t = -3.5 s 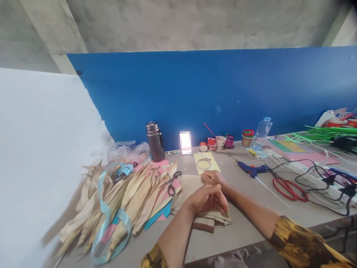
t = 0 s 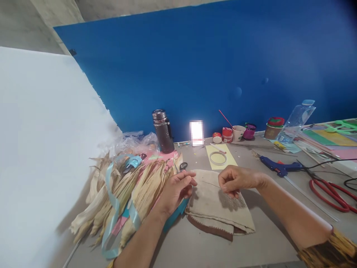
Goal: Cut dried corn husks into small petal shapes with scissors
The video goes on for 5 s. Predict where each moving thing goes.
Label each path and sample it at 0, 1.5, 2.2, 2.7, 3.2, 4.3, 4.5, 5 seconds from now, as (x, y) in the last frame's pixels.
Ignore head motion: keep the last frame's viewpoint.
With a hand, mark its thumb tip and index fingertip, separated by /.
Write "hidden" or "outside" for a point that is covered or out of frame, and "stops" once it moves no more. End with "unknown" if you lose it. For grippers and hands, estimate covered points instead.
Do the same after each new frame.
thin corn husk strand: (209, 183) (195, 187) (192, 182) (201, 177) (204, 171) (211, 176) (211, 176) hidden
left hand: (191, 177)/(194, 176) (185, 172)/(187, 177) (178, 170)/(181, 170) unknown
right hand: (223, 192)/(228, 193) (201, 195)/(204, 196) (199, 191)/(201, 194) (205, 174)/(207, 178) (204, 170)/(207, 174) (208, 168)/(210, 173) (209, 167)/(210, 172) (215, 161)/(215, 165)

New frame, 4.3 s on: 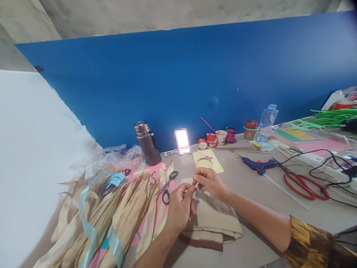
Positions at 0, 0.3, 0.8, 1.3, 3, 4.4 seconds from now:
black-handled scissors: (168, 187) (168, 187) (168, 187) (168, 187) (168, 187) (186, 189)
thin corn husk strand: (195, 185) (194, 186) hidden hidden hidden (238, 162)
left hand: (195, 186)/(196, 194) (193, 186)/(194, 196) (198, 190)/(195, 201) (197, 196)/(198, 203) (187, 227)/(191, 240) (187, 182)/(191, 176)
right hand: (193, 177)/(196, 182) (194, 176)/(197, 181) (200, 169)/(201, 173) (204, 162)/(206, 166) (228, 158)/(231, 161) (192, 186)/(191, 190)

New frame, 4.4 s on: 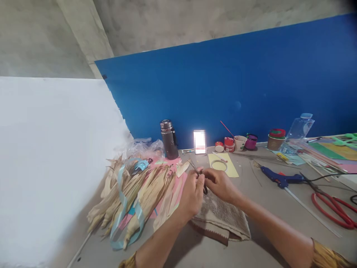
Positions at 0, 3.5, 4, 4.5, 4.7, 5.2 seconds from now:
black-handled scissors: (200, 176) (211, 186) stops
blue hot glue gun: (281, 179) (316, 159) (330, 137) (326, 150) (320, 142) (307, 147)
long dried corn husk: (169, 201) hidden hidden (190, 182) (176, 194) (176, 194)
right hand: (204, 180)/(202, 184) (315, 173)/(306, 171) (335, 154)/(326, 144) (334, 167)/(325, 153) (328, 159)/(318, 148) (310, 162)/(303, 151)

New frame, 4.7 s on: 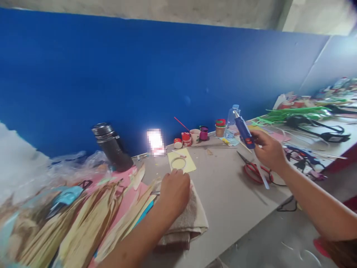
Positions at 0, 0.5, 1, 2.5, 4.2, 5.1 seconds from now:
blue hot glue gun: (244, 131) (236, 137) (235, 136) (226, 159) (225, 168) (225, 168)
yellow paper sheet: (181, 161) (182, 158) (180, 150) (210, 159) (211, 164) (211, 164)
long dried corn husk: (131, 220) (131, 220) (131, 220) (131, 220) (131, 220) (132, 228)
left hand: (188, 185)/(184, 184) (186, 171)/(188, 172) (173, 150)/(175, 153) (216, 175)/(217, 173) (189, 207)/(190, 213) (107, 242)/(116, 245)
right hand: (251, 141)/(244, 134) (242, 145)/(237, 138) (240, 145)/(236, 138) (235, 162)/(228, 159) (180, 153)/(182, 150) (154, 195)/(152, 197)

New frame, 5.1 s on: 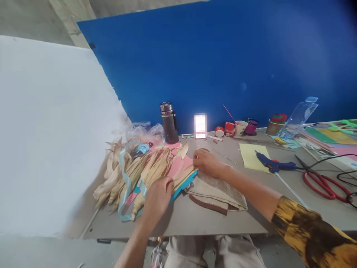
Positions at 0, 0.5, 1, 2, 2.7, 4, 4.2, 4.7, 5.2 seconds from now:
black-handled scissors: (212, 168) (212, 168) (212, 168) (212, 168) (214, 155) (225, 143) (223, 145) (225, 143) (222, 146)
long dried corn husk: (178, 180) (179, 161) (159, 161) (173, 165) stops
short pointed corn husk piece: (183, 151) (184, 149) (184, 146) (205, 152) (188, 145) (215, 158) (213, 160) (214, 157) (213, 160)
left hand: (169, 179)/(173, 184) (172, 167)/(172, 176) (156, 167)/(152, 157) (206, 151)/(205, 162) (193, 151)/(195, 150) (182, 145)/(185, 149) (179, 144)/(178, 146) (182, 143)/(183, 147) (181, 145)/(182, 145)
right hand: (198, 164)/(195, 165) (202, 147)/(199, 148) (188, 150)/(190, 151) (209, 145)/(212, 155) (217, 161)/(216, 161) (219, 153)/(220, 151) (218, 153)/(218, 152) (220, 152)/(221, 150) (217, 154)/(218, 153)

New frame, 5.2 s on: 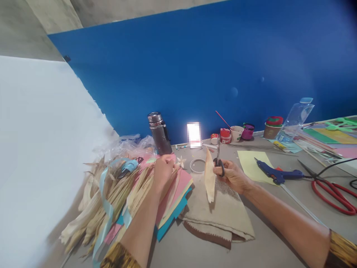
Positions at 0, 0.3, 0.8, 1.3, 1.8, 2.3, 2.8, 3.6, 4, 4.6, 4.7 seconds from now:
black-handled scissors: (219, 159) (219, 160) (216, 159) (211, 168) stops
short pointed corn husk piece: (210, 176) (210, 176) (202, 171) (198, 169) (201, 172) (200, 171) (196, 168) (198, 166) (198, 167) (194, 170) (194, 170)
left hand: (172, 161)/(174, 161) (195, 167)/(194, 174) (204, 173)/(201, 180) (200, 171)/(196, 179) (203, 172)/(200, 180) (202, 172)/(199, 180) (196, 167)/(194, 173) (198, 168)/(197, 175) (199, 168)/(197, 176) (189, 164)/(194, 174) (190, 164)/(196, 172)
right hand: (213, 171)/(215, 169) (213, 171)/(215, 168) (213, 168)/(212, 170) (212, 172)/(211, 182) (210, 174)/(213, 183) (210, 174)/(215, 183) (208, 175)/(214, 183) (209, 176)/(210, 183) (207, 176)/(206, 182) (207, 175)/(214, 184) (207, 175)/(214, 184)

